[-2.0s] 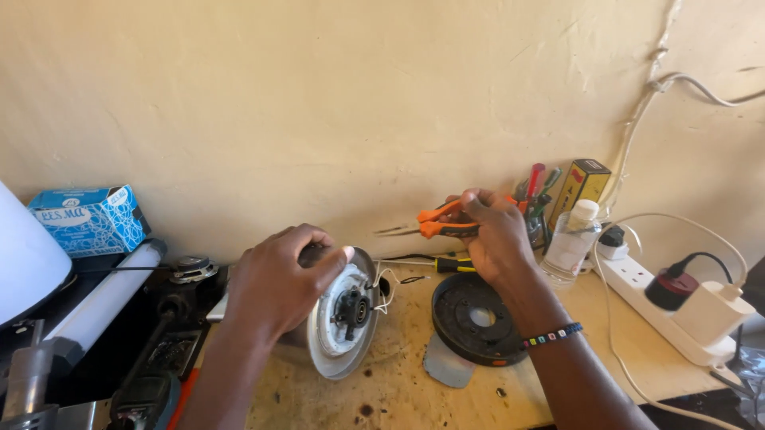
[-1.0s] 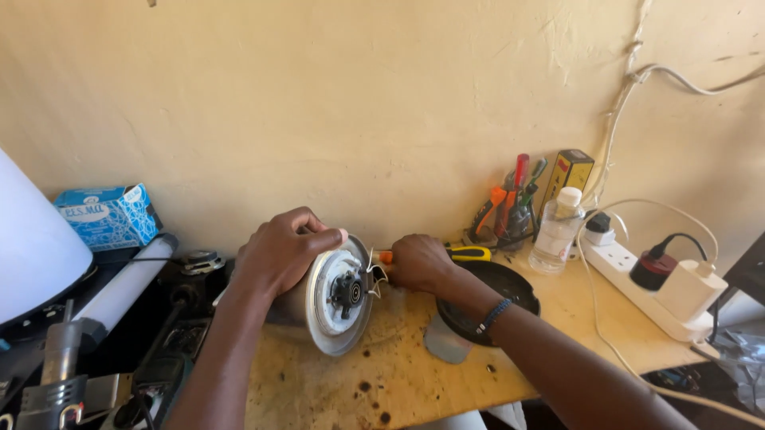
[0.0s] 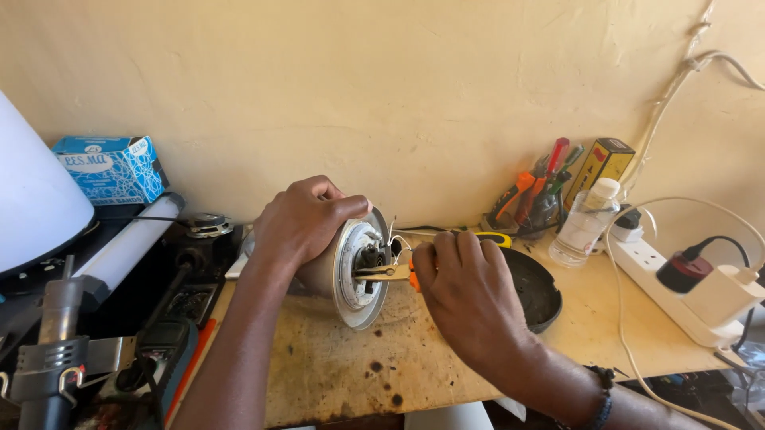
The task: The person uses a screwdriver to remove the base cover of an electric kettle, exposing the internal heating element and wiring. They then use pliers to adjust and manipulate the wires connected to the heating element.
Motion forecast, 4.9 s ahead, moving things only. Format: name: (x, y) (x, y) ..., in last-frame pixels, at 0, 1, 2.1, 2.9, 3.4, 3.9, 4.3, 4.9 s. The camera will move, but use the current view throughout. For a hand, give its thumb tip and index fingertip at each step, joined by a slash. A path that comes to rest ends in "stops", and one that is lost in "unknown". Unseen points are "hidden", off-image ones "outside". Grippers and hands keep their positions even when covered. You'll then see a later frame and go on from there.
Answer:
orange-handled needle-nose pliers: (414, 275) (411, 278) (425, 294) (425, 283) (426, 283) (410, 284) (431, 282) (427, 283)
left hand: (369, 203)/(346, 216) (371, 206)/(348, 219) (387, 207)/(353, 216) (387, 206)/(354, 214) (387, 207)/(356, 214) (380, 207)/(357, 219) (387, 209)/(355, 216) (389, 206)/(357, 215)
right hand: (447, 275)/(435, 261) (449, 273)/(435, 274) (428, 321)/(423, 318) (421, 309)/(432, 311) (427, 309)/(431, 310) (448, 307)/(431, 289) (433, 309)/(439, 311) (426, 309)/(429, 313)

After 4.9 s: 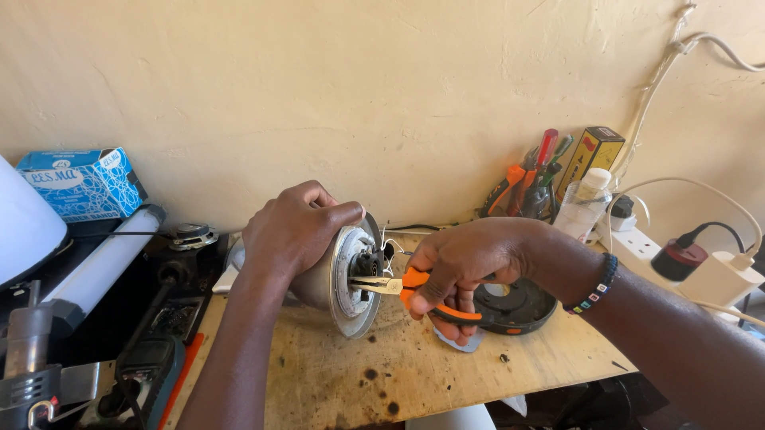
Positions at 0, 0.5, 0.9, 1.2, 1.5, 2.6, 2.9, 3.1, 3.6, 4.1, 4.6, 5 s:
orange-handled needle-nose pliers: (414, 288) (414, 291) (401, 286) (424, 310) (418, 298) stops
right hand: (414, 315)/(417, 319) (412, 317)/(417, 325) (448, 308)/(430, 289) (427, 330)/(443, 324) (421, 324)/(414, 327) (422, 319)/(417, 322) (416, 316)/(419, 319) (417, 315)/(419, 319) (415, 312)/(418, 313) (425, 308)/(433, 300) (418, 315)/(417, 319) (418, 312)/(416, 315)

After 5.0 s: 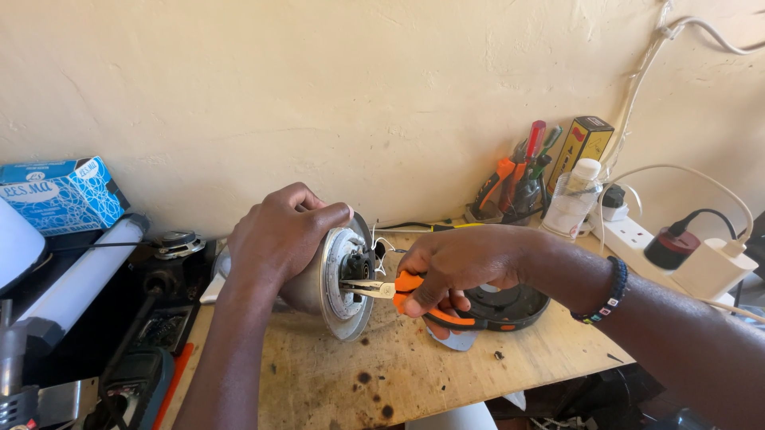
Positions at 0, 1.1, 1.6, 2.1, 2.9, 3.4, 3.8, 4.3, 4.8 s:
stainless steel electric kettle: (322, 277) (322, 277) (321, 277) (322, 277) (321, 278) (322, 279) (322, 279) (323, 278) (307, 290)
right hand: (407, 311)/(406, 314) (412, 312)/(408, 316) (409, 312)/(403, 314) (416, 320)/(404, 319) (423, 286)/(414, 275) (415, 307)/(412, 313) (416, 304)/(404, 306) (412, 304)/(397, 294) (423, 322)/(442, 322)

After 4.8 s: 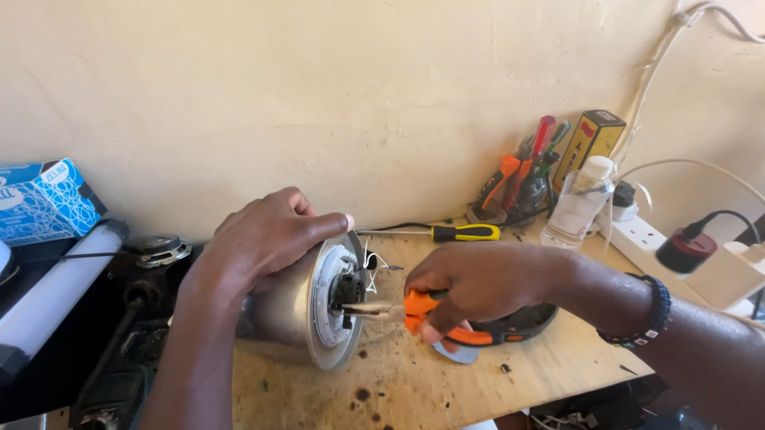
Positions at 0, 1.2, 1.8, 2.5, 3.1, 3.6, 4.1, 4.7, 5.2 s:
right hand: (426, 335)/(447, 334) (408, 334)/(425, 332) (415, 339)/(437, 335) (410, 337)/(431, 335) (409, 337)/(427, 335) (428, 306)/(419, 297) (423, 326)/(427, 307) (419, 326)/(435, 310) (413, 328)/(444, 312)

